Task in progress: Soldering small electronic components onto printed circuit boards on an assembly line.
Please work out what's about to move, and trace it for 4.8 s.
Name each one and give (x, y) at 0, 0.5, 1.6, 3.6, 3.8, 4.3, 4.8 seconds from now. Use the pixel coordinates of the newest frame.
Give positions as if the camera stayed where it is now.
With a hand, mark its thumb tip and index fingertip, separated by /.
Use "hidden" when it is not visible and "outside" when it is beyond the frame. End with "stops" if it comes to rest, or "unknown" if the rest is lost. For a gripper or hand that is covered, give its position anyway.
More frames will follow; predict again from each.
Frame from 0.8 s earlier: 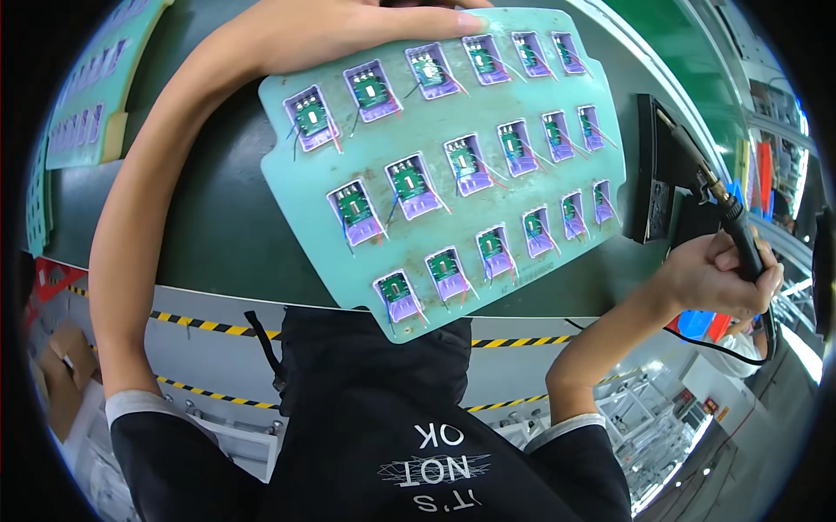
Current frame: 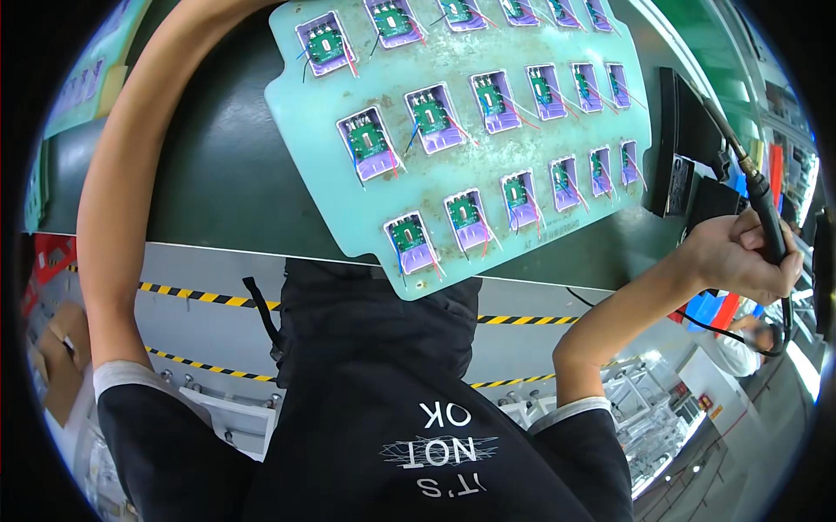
mint green fixture tray of circuit boards: (470, 111) (500, 100) (500, 100) (404, 104) (421, 110) (385, 117) (378, 112)
black-handled soldering iron: (758, 189) (762, 203) (758, 193) (673, 252) (672, 247) (672, 242) (727, 271)
right hand: (798, 262)/(772, 228) (799, 285)/(777, 248) (798, 272)/(775, 226) (714, 326)/(716, 291) (720, 323)/(713, 284) (728, 331)/(713, 280) (753, 338)/(745, 309)

